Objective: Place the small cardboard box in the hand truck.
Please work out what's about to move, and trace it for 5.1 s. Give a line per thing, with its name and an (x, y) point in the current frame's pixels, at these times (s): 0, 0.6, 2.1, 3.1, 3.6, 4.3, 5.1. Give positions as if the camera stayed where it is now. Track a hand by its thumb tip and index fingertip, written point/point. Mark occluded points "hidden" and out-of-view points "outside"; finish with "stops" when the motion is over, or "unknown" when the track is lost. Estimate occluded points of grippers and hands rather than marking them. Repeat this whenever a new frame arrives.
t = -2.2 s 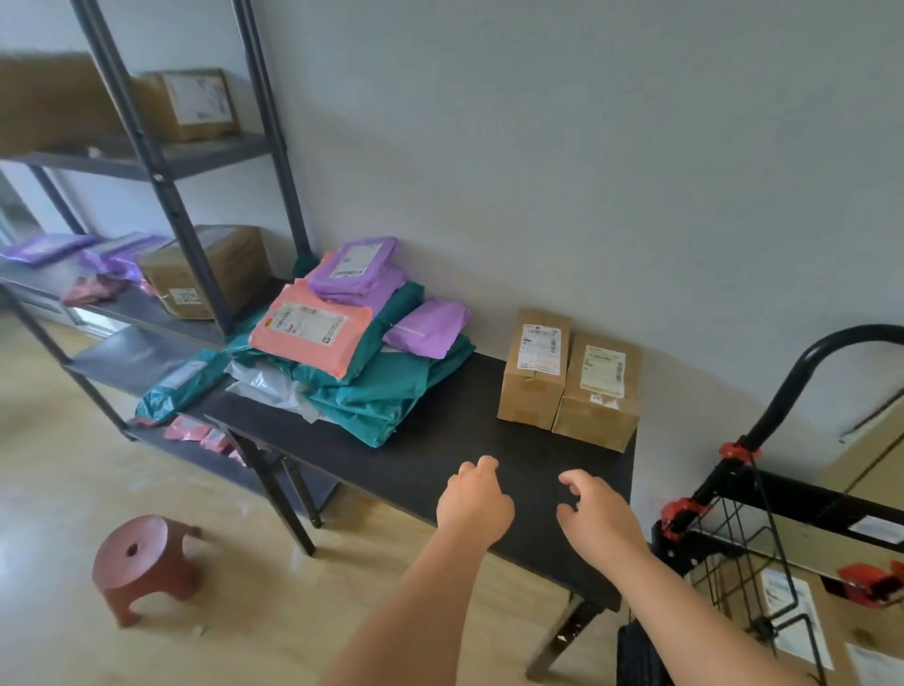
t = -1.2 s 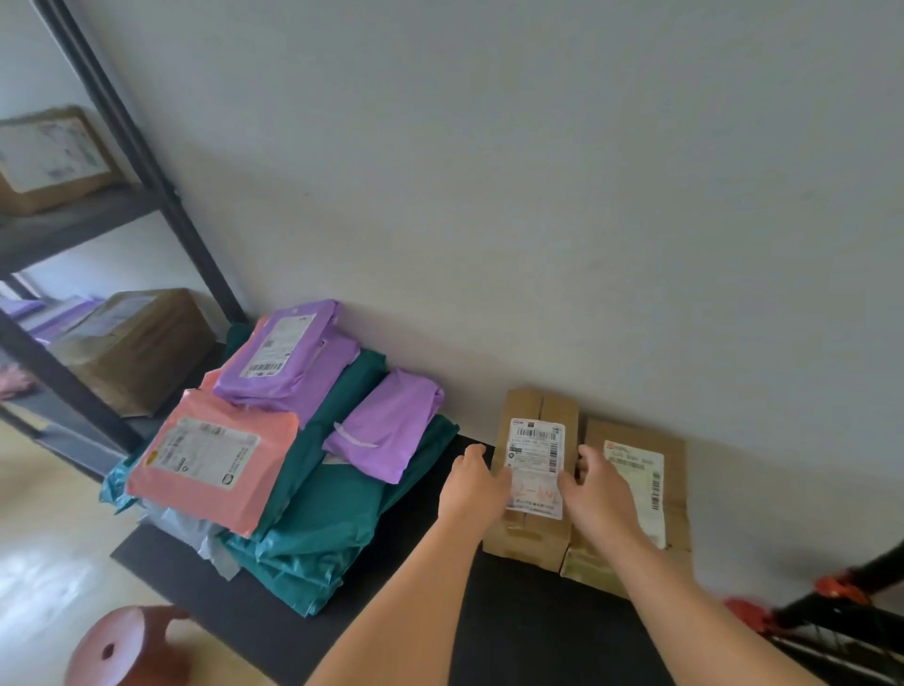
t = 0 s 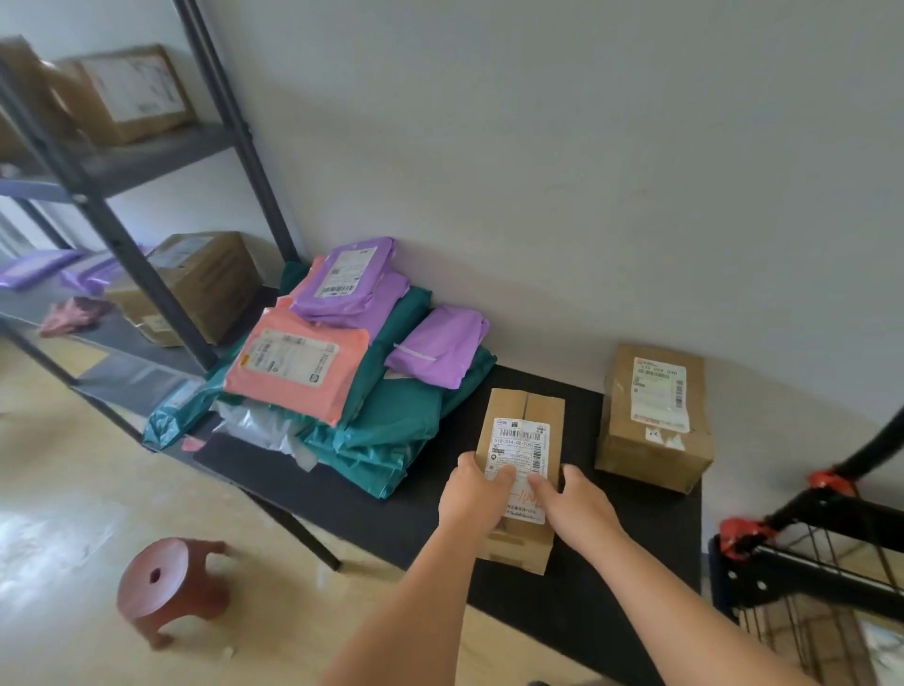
narrow cardboard box with white label: (518, 474) (614, 652) outside outside outside stops
left hand: (507, 463)/(481, 455) (576, 595)/(567, 629) outside outside outside outside outside
right hand: (530, 469)/(548, 465) (662, 628)/(676, 664) outside outside outside outside outside/(646, 678)

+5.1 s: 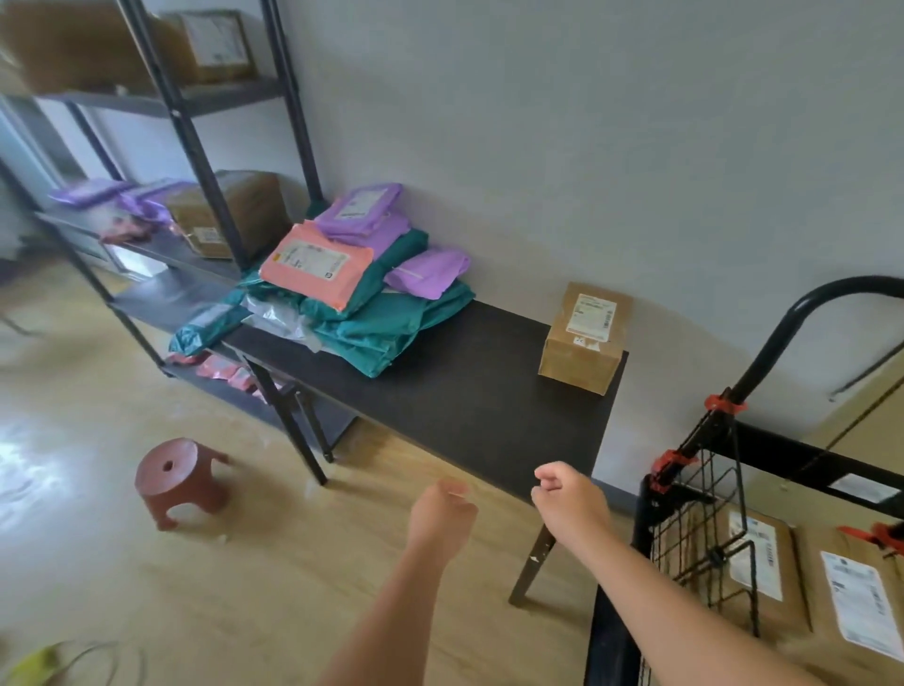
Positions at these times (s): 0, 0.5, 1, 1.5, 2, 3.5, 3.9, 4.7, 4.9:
cardboard box with yellowish label and torn sticker: (586, 337) (586, 337) (586, 337) (588, 335) (572, 351) (812, 615) outside outside outside
left hand: (465, 502)/(462, 485) (477, 399)/(478, 390) (542, 334)/(529, 324) (564, 332)/(545, 338) (563, 324)/(541, 361) (767, 584)/(725, 577) outside outside outside
right hand: (537, 485)/(534, 466) (543, 376)/(543, 368) (603, 337)/(624, 324) (598, 339)/(605, 356) (596, 349)/(597, 373) outside/(854, 675) outside outside outside

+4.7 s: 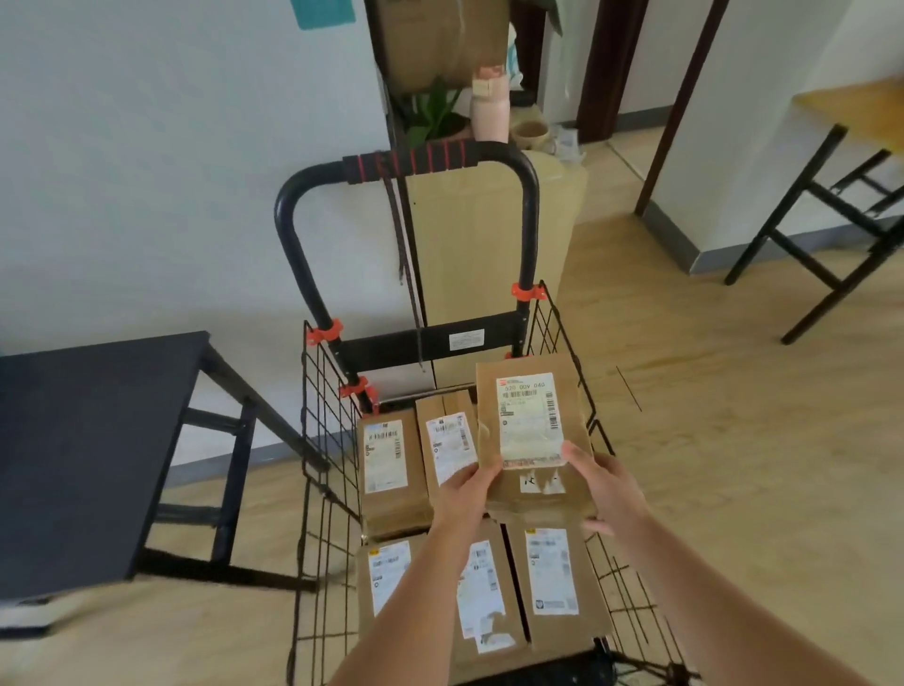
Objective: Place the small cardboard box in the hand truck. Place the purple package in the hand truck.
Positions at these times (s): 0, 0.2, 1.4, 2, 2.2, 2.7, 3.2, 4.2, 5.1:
cardboard box with yellowish label and torn sticker: (534, 434) (521, 401) (517, 443) stops
left hand: (500, 461)/(495, 465) (492, 419)/(492, 427) (469, 445)/(457, 445) (462, 449)/(412, 441) (460, 451)/(411, 438) (452, 518)/(431, 495) (385, 639)/(374, 601) outside outside
right hand: (558, 447)/(578, 454) (545, 407)/(562, 417) (540, 463)/(550, 454) (525, 458)/(537, 440) (523, 462)/(525, 439) (523, 506)/(523, 483) (484, 595)/(467, 564) outside outside

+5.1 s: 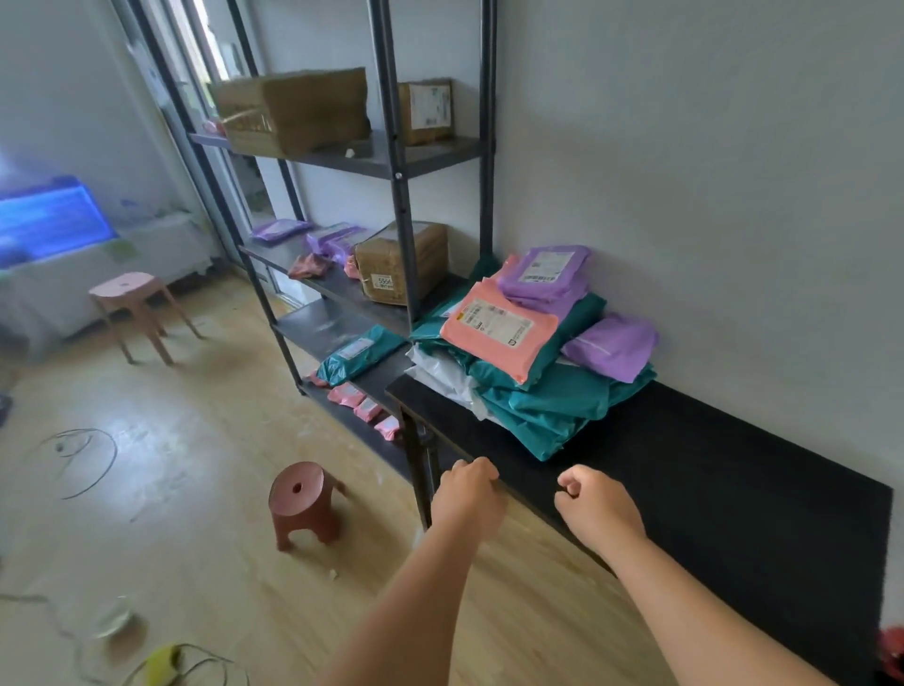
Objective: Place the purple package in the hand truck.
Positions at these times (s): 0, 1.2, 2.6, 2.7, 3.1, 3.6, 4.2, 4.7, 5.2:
light purple mailer package: (613, 347) (623, 348) (757, 595) (804, 648) outside outside outside outside outside
left hand: (494, 488)/(496, 466) (606, 374)/(611, 332) (711, 560)/(700, 541) (755, 608)/(745, 583) outside outside outside outside outside
right hand: (561, 488)/(558, 473) (643, 347)/(639, 349) (873, 633)/outside outside outside unknown

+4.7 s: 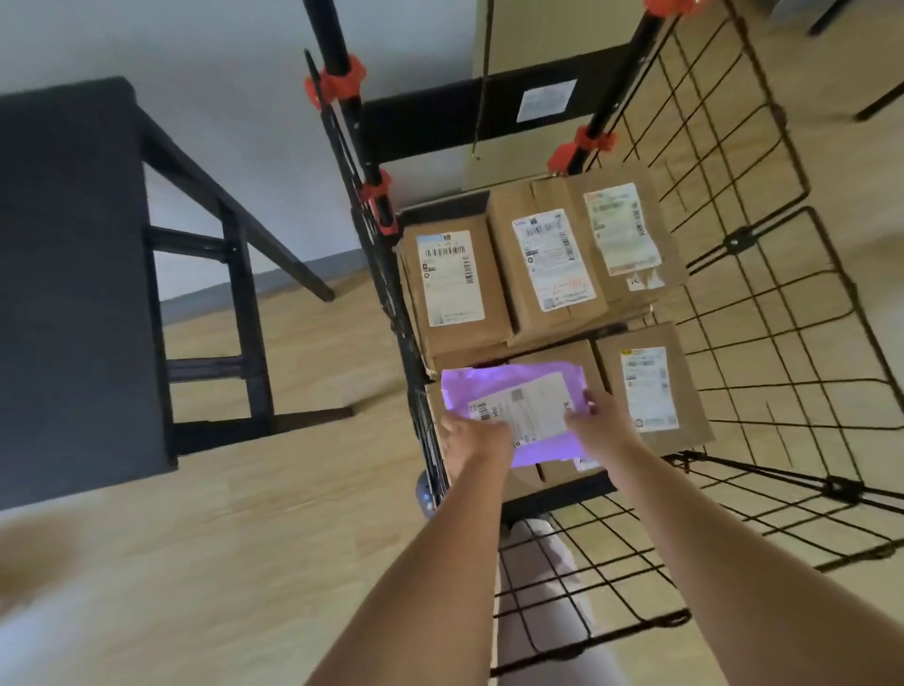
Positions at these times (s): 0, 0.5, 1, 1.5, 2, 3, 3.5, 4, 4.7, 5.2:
light purple mailer package: (517, 413) (489, 395) (490, 394) (499, 396) (475, 393) stops
left hand: (493, 433)/(457, 416) (482, 422)/(430, 393) (488, 423)/(430, 397) (517, 436)/(462, 402) (405, 540)/(357, 461) outside outside outside outside outside
right hand: (569, 411)/(574, 392) (537, 401)/(535, 378) (541, 397)/(545, 369) (551, 403)/(547, 370) (472, 446)/(439, 411) outside outside outside outside outside

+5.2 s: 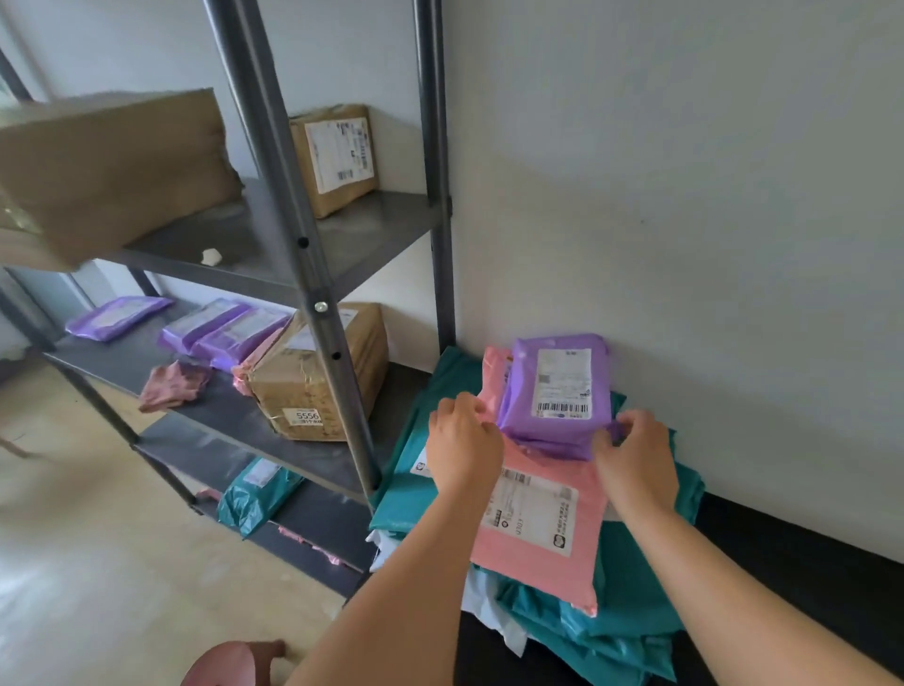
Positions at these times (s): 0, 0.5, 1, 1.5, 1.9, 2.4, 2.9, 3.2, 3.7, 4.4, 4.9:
purple mailer package with large label: (559, 386) (558, 386) (584, 382) (744, 474) outside outside hidden hidden hidden outside outside
left hand: (478, 423)/(481, 409) (515, 404)/(517, 371) (535, 392)/(523, 371) (718, 451)/(681, 451) outside outside unknown
right hand: (601, 430)/(614, 423) (585, 398)/(594, 394) (616, 415)/(629, 393) (797, 540)/(788, 503) outside unknown

